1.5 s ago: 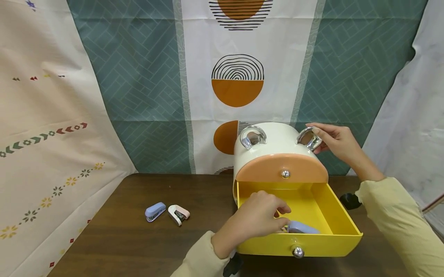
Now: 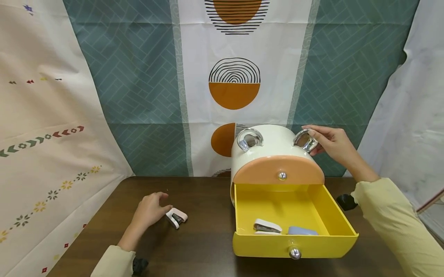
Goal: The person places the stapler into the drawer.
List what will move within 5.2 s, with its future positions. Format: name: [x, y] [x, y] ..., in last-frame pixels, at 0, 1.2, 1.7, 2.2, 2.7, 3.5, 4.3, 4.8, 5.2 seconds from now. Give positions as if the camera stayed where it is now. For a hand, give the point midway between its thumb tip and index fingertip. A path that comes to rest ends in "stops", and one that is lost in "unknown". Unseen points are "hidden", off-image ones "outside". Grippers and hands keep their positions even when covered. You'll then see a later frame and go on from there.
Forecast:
blue mini stapler: hidden [155, 209] [164, 192] [185, 187] [220, 192] [278, 203] [279, 212] stops
left hand: [167, 203] [151, 210] [161, 193] [182, 189] [218, 193] [276, 205] [278, 211] [242, 194] [207, 196]

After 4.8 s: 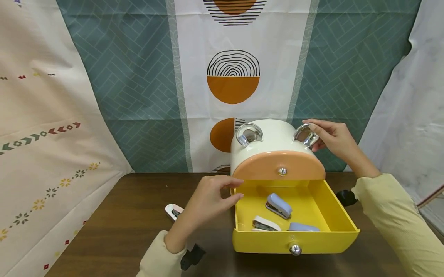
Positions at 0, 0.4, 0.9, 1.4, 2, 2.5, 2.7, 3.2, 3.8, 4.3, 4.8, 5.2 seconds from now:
pink and white mini stapler: [174, 211] [174, 211] [174, 211] [178, 213] [176, 213] [177, 214] [178, 213] [180, 211] [179, 209] [190, 198] [215, 191] [250, 193]
left hand: [241, 191] [206, 193] [183, 202] [178, 213] [172, 212] [173, 213] [177, 212] [181, 212] [181, 209] [193, 196] [217, 188] [250, 192]

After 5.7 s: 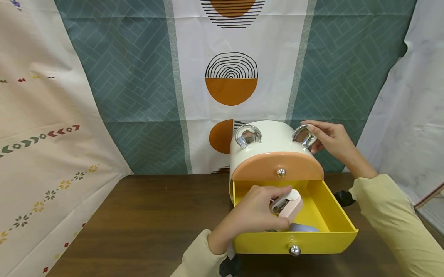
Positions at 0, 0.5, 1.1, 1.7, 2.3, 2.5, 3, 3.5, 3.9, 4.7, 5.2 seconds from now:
pink and white mini stapler: [288, 205] [282, 219] stops
left hand: [289, 205] [286, 207] [240, 187] [206, 197] [201, 207] [195, 208] [178, 206] [200, 209] [232, 229] [291, 260] [291, 255]

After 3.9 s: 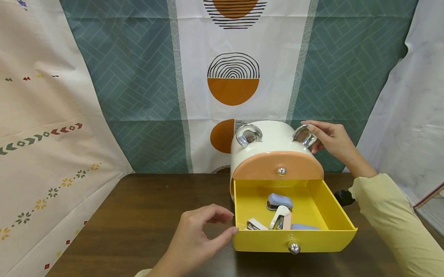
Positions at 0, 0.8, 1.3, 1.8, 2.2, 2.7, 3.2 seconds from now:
yellow drawer with silver knob: [293, 216] [293, 216] [292, 217] [292, 216] [289, 209] [281, 196] [278, 190]
left hand: [233, 227] [291, 258] [292, 253] [291, 251] [288, 237] [279, 209] [274, 198]

